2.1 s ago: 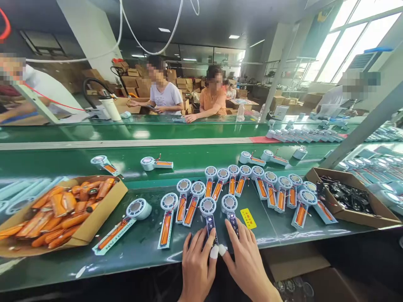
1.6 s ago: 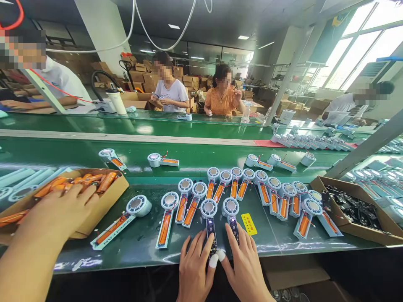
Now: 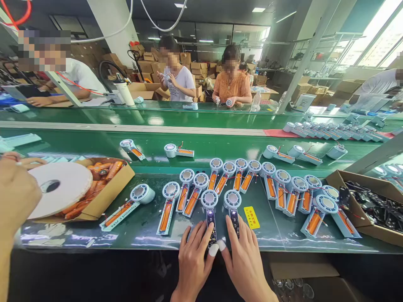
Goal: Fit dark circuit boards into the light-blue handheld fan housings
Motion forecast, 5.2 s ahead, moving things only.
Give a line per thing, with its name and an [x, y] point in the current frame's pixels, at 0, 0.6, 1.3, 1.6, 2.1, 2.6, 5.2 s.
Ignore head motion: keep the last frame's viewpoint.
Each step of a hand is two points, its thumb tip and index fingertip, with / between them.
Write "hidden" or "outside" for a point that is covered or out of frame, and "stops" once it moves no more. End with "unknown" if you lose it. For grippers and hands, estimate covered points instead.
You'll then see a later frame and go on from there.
light-blue fan housing with circuit board: [210, 213] [210, 213] [210, 212] [210, 212] [210, 213] [210, 213] [276, 149]
light-blue fan housing with circuit board: [234, 212] [233, 212] [233, 212] [233, 212] [233, 212] [232, 213] [287, 147]
light-blue fan housing with orange battery: [132, 148] [132, 148] [132, 148] [132, 148] [132, 148] [132, 148] [165, 135]
light-blue fan housing with orange battery: [178, 151] [178, 151] [178, 151] [178, 151] [178, 151] [178, 151] [182, 137]
left hand: [212, 245]/[214, 224] [211, 244]/[214, 225] [211, 243]/[213, 224] [210, 244]/[213, 225] [209, 244]/[214, 225] [204, 247]/[205, 224] [208, 228]/[210, 221]
right hand: [223, 241]/[226, 217] [223, 240]/[226, 217] [224, 240]/[226, 217] [224, 240]/[226, 217] [222, 239]/[224, 221] [216, 234]/[224, 220] [174, 149]/[179, 147]

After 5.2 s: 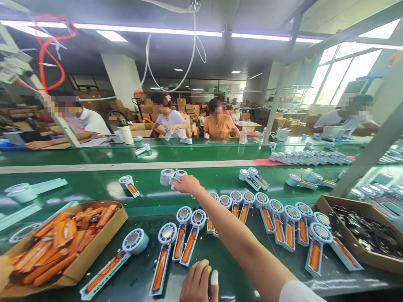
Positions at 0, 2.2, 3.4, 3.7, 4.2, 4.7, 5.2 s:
light-blue fan housing with orange battery: [169, 178] [225, 258] [221, 266] [221, 268] [222, 270] [222, 273] [221, 274]
light-blue fan housing with orange battery: [183, 177] [238, 247] stops
dark circuit board: hidden hidden hidden [208, 277] [204, 281] [209, 289] [210, 285]
left hand: [210, 278]/[213, 268] [204, 267]/[199, 256] unknown

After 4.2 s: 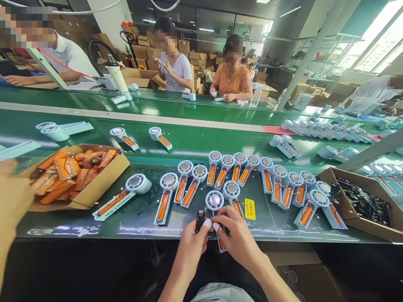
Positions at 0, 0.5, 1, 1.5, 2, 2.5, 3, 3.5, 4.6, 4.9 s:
light-blue fan housing with orange battery: [217, 216] [217, 217] [217, 218] [215, 219] stops
dark circuit board: [200, 221] [204, 227] [206, 224] [205, 226] [198, 224] [199, 225] [201, 225] [196, 230] stops
left hand: [213, 217]/[210, 229] [207, 225]/[210, 238] [202, 230]/[209, 236] [203, 228]/[209, 231] [199, 228]/[201, 219] [198, 231]/[203, 227] [199, 231]/[202, 228] [203, 224]/[207, 224] [200, 229]/[207, 222] [200, 227]/[206, 218]
right hand: [218, 224]/[209, 224] [216, 224]/[209, 224] [218, 221]/[208, 219] [217, 224]/[208, 217] [221, 234]/[210, 237] [216, 229]/[208, 234] [211, 220]/[206, 223] [211, 224]/[202, 227] [210, 222]/[203, 225] [209, 217]/[202, 220]

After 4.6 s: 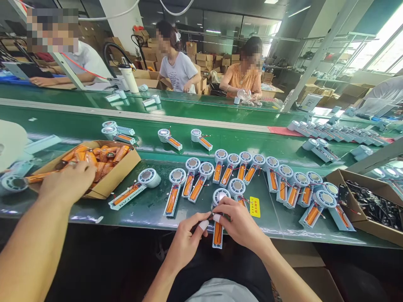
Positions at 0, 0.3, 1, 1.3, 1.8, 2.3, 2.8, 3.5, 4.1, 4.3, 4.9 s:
light-blue fan housing with orange battery: [220, 216] [221, 213] [220, 218] [220, 219] [218, 219] [215, 218] [216, 218] [213, 220] [211, 211] [209, 210] [215, 209]
dark circuit board: [205, 220] [203, 219] [205, 222] [206, 221] [205, 225] [203, 224] [212, 217] [228, 231] [226, 234] [230, 223] [226, 227]
left hand: [207, 220]/[213, 215] [207, 219]/[213, 212] [200, 231]/[217, 217] [202, 227]/[211, 211] [204, 228]/[211, 218] [206, 224]/[212, 217] [209, 224]/[216, 213] [216, 220]/[217, 213] [208, 220]/[211, 205] [216, 228]/[212, 205] [218, 221]/[217, 208]
right hand: [217, 215]/[210, 218] [216, 210]/[209, 213] [220, 210]/[218, 211] [218, 212]/[214, 213] [217, 216]/[211, 220] [216, 215]/[207, 211] [218, 216]/[211, 213] [219, 235]/[218, 224] [223, 236]/[225, 236] [232, 222]/[230, 228] [239, 232]/[233, 235]

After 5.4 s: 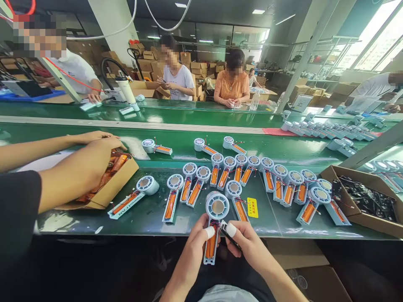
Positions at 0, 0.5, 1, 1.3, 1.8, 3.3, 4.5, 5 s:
light-blue fan housing with orange battery: [214, 223] [214, 222] [216, 219] [216, 220] [217, 220] [217, 212] [209, 197] [209, 201]
dark circuit board: [230, 237] [230, 238] [230, 233] [230, 231] [228, 230] [220, 226] [209, 207] [207, 209]
dark circuit board: hidden hidden hidden hidden hidden hidden [350, 180] [229, 223]
left hand: [212, 226]/[219, 218] [217, 217]/[221, 223] [220, 219]/[223, 217] [216, 215]/[221, 218] [217, 213]/[223, 216] [216, 214]/[219, 220] [220, 213]/[219, 200] [233, 226]/[234, 227]
right hand: [227, 225]/[229, 247] [225, 238]/[221, 228] [232, 241]/[225, 219] [237, 244]/[226, 220] [239, 245]/[227, 221] [217, 238]/[217, 214] [350, 184]/[340, 181] [243, 201]/[240, 202]

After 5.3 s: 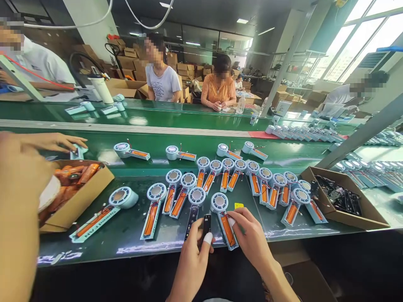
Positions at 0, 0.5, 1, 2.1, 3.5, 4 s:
left hand: [212, 232]/[207, 220] [220, 245]/[214, 228] [219, 230]/[216, 243] unknown
right hand: [234, 219]/[225, 216] [228, 215]/[221, 213] [239, 215]/[233, 209] [224, 223]/[216, 224] [223, 226]/[219, 231] [225, 221]/[218, 223]

